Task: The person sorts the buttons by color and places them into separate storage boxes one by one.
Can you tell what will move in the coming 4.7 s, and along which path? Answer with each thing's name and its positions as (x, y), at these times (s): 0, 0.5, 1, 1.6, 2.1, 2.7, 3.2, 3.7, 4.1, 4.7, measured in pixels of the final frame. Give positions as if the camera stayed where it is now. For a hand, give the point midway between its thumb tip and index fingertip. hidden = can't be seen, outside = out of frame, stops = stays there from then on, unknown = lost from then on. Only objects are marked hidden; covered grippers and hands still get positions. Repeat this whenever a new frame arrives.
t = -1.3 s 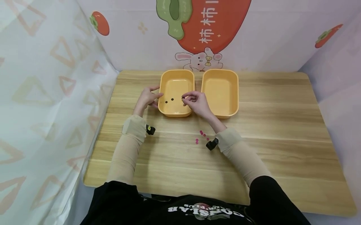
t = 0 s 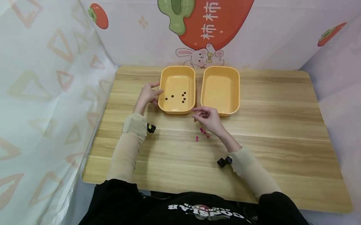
pink button: (202, 131) (202, 131) (202, 131) (201, 133) (207, 124) (208, 125) (209, 126) (224, 112) (231, 98) (222, 87)
right hand: (193, 113) (202, 128) (202, 131) (201, 133) (206, 125) (207, 126) (209, 128) (224, 114) (230, 98) (221, 87)

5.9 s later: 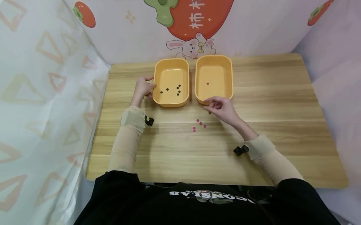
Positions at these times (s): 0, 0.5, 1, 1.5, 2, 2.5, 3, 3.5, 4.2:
pink button: (198, 120) (198, 120) (200, 121) (202, 117) (206, 115) (215, 99) (217, 84) (213, 76) (207, 87)
right hand: (205, 106) (199, 120) (199, 122) (202, 118) (207, 117) (215, 101) (216, 85) (213, 76) (212, 86)

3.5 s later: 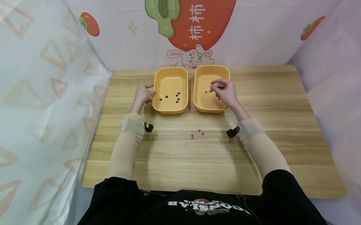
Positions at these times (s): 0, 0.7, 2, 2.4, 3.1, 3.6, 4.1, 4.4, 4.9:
pink button: (212, 84) (206, 94) stops
pink button: (192, 137) (192, 137) (192, 137) (192, 137) (192, 137) (194, 138) (195, 137) (196, 128) (201, 125)
right hand: (212, 84) (211, 94) (194, 137) (192, 138) (193, 137) (194, 139) (195, 136) (196, 129) (201, 126)

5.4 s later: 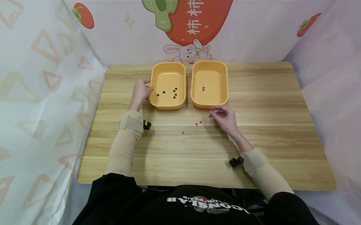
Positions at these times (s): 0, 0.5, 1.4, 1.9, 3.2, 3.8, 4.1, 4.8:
pink button: (211, 111) (219, 95) (209, 92) stops
right hand: (211, 111) (218, 95) (211, 83) (209, 99) (196, 124) (198, 125) stops

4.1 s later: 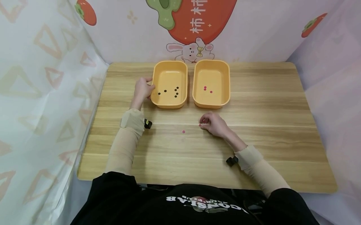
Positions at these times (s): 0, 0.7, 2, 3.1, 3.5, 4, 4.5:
pink button: (200, 125) (202, 125) (219, 109) (218, 86) (214, 95) stops
right hand: (201, 126) (201, 125) (219, 109) (218, 85) (218, 87) (220, 101) (210, 119)

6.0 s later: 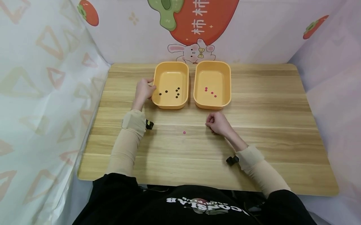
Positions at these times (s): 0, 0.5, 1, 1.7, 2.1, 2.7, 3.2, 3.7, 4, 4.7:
pink button: (206, 124) (207, 126) (209, 123) (214, 118) (224, 104) (220, 84) (213, 79) (210, 90) stops
right hand: (207, 124) (208, 126) (209, 123) (214, 119) (224, 104) (220, 84) (213, 78) (210, 87) (204, 100) (185, 129)

